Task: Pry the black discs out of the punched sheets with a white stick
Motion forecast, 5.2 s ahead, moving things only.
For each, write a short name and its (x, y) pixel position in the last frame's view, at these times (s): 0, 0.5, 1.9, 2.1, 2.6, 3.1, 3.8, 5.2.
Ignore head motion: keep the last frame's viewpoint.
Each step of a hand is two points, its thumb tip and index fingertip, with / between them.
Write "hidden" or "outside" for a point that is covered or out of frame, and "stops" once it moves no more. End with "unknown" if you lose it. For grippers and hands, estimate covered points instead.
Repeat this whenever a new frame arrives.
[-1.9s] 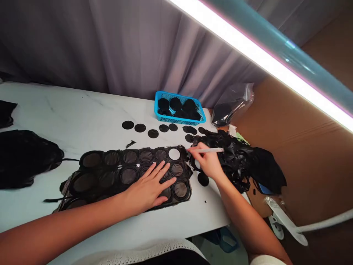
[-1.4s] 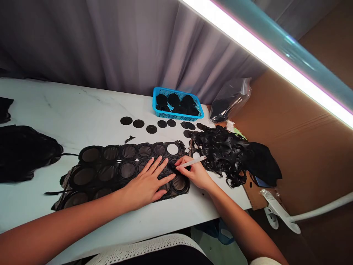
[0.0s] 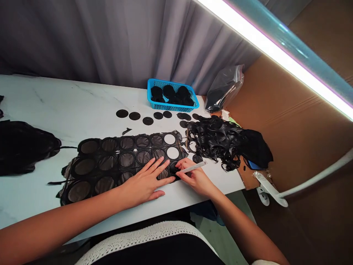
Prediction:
white stick: (191, 168) (188, 187) (175, 188) (179, 173) (177, 172) (193, 154) (224, 150) (173, 157)
thin black disc: hidden hidden (159, 175) (159, 176) (159, 175) (176, 153) (198, 145) hidden
left hand: (164, 192)/(176, 179) (164, 191)/(176, 179) (149, 202)/(162, 186) (148, 202)/(163, 186) (148, 202)/(163, 186) (149, 202)/(162, 187) (152, 212)/(165, 188) (151, 186)/(158, 166)
right hand: (178, 172)/(181, 177) (179, 174)/(178, 177) (162, 183)/(164, 189) (163, 179)/(168, 184) (162, 178)/(168, 183) (180, 155)/(178, 158) (203, 142)/(204, 144) (167, 148)/(166, 152)

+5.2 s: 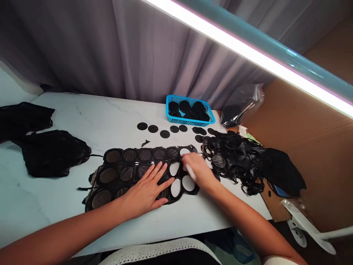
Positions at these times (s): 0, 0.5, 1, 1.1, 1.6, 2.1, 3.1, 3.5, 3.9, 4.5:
white stick: (190, 172) (184, 149) (184, 150) (184, 150) (179, 168) (196, 131) (169, 151) (192, 131) (175, 168) (172, 172)
left hand: (167, 200)/(175, 180) (168, 178)/(172, 161) (167, 178)/(173, 162) (167, 178)/(173, 162) (167, 179)/(173, 162) (156, 182)/(162, 164) (155, 185)/(159, 165) (155, 185)/(159, 166) (153, 203)/(160, 183) (152, 203)/(160, 184)
right hand: (185, 161)/(183, 165) (174, 154)/(174, 157) (173, 157)/(177, 160) (174, 156)/(176, 160) (175, 155)/(174, 158) (193, 132)/(191, 135) (158, 160)/(159, 163) (182, 134)/(179, 136) (161, 175)/(161, 179) (160, 177)/(161, 180)

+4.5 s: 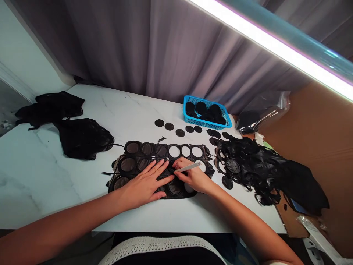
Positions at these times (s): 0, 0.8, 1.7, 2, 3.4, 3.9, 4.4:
white stick: (188, 168) (188, 166) (199, 180) (193, 188) (174, 186) (167, 211) (174, 162)
left hand: (165, 194)/(174, 177) (165, 194)/(174, 178) (163, 214)/(175, 194) (163, 215)/(177, 198) (146, 224)/(159, 200) (145, 223)/(158, 201) (151, 198)/(159, 177)
right hand: (175, 171)/(176, 174) (175, 171)/(176, 175) (185, 179)/(182, 180) (178, 193)/(177, 195) (160, 195)/(161, 198) (164, 190)/(162, 195) (163, 167)/(160, 168)

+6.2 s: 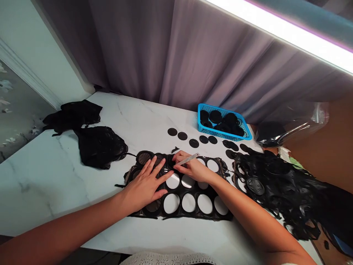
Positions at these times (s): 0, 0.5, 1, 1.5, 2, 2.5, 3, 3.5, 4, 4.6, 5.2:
white stick: (187, 160) (186, 163) (193, 145) (170, 156) (170, 157) (177, 148) (154, 156) (152, 156) (185, 130) (315, 181) (232, 165)
thin black disc: (173, 160) (172, 160) (180, 143) hidden hidden hidden hidden hidden hidden hidden hidden
thin black disc: (159, 158) (159, 158) (159, 158) (159, 159) (158, 160) (168, 148) hidden hidden hidden hidden hidden
thin black disc: (144, 158) (144, 158) (144, 158) (144, 158) (144, 158) (144, 158) (141, 159) (140, 159) (170, 135) hidden hidden
left hand: (167, 190)/(173, 171) (166, 190)/(173, 172) (161, 192)/(165, 169) (154, 193)/(159, 173) (154, 193)/(159, 173) (153, 192)/(159, 173) (144, 189)/(142, 172) (143, 188)/(144, 174) (142, 187)/(145, 173) (180, 180)/(185, 166) (205, 193)/(214, 178)
right hand: (175, 166)/(177, 170) (174, 169)/(174, 173) (184, 143)/(182, 146) (159, 165)/(162, 168) (159, 165)/(162, 168) (173, 147)/(171, 150) (144, 162)/(142, 164) (142, 165)/(146, 168) (174, 134)/(175, 138) (282, 165)/(279, 171) (218, 166)/(220, 169)

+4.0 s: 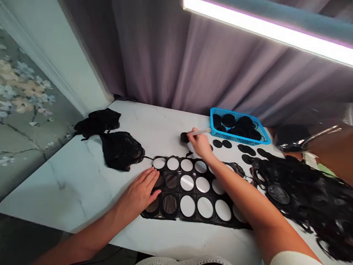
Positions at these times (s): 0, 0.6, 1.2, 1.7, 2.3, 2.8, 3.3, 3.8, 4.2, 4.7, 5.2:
white stick: (200, 132) outside (253, 169) (255, 151) (263, 193) (255, 202) (308, 193) (273, 227) (263, 237) (323, 212) (253, 223)
left hand: (161, 188)/(163, 174) (198, 183)/(202, 169) (223, 197)/(232, 182) (219, 199)/(230, 184) (221, 207)/(235, 194) (221, 207)/(236, 195) (225, 217)/(240, 205) (222, 225)/(241, 216) (223, 225)/(241, 217) (221, 228)/(239, 218) (210, 229)/(225, 216)
right hand: (189, 136)/(191, 141) (313, 170)/(309, 177) (237, 169)/(238, 173) (254, 152)/(250, 153) (243, 190)/(245, 196) (240, 195)/(236, 196) (277, 183)/(278, 189) (250, 216)/(253, 224) (246, 220)/(242, 221) (285, 194)/(285, 201) (232, 217)/(230, 219)

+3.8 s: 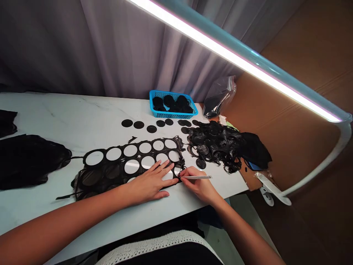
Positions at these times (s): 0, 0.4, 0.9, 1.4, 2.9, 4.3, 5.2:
white stick: (196, 177) (191, 188) (218, 154) (183, 181) (176, 161) (179, 139) (173, 146)
thin black rings: hidden hidden hidden hidden (160, 162) (159, 151) (157, 149)
left hand: (167, 194)/(179, 181) (167, 194)/(179, 181) (163, 198)/(175, 182) (155, 203)/(166, 187) (154, 200)/(164, 182) (156, 156)/(158, 141) (152, 142)/(153, 135)
right hand: (183, 177)/(184, 182) (181, 181)/(179, 184) (201, 152)/(202, 157) (170, 185)/(168, 186) (163, 166)/(166, 170) (167, 145)/(174, 147) (166, 151)/(171, 153)

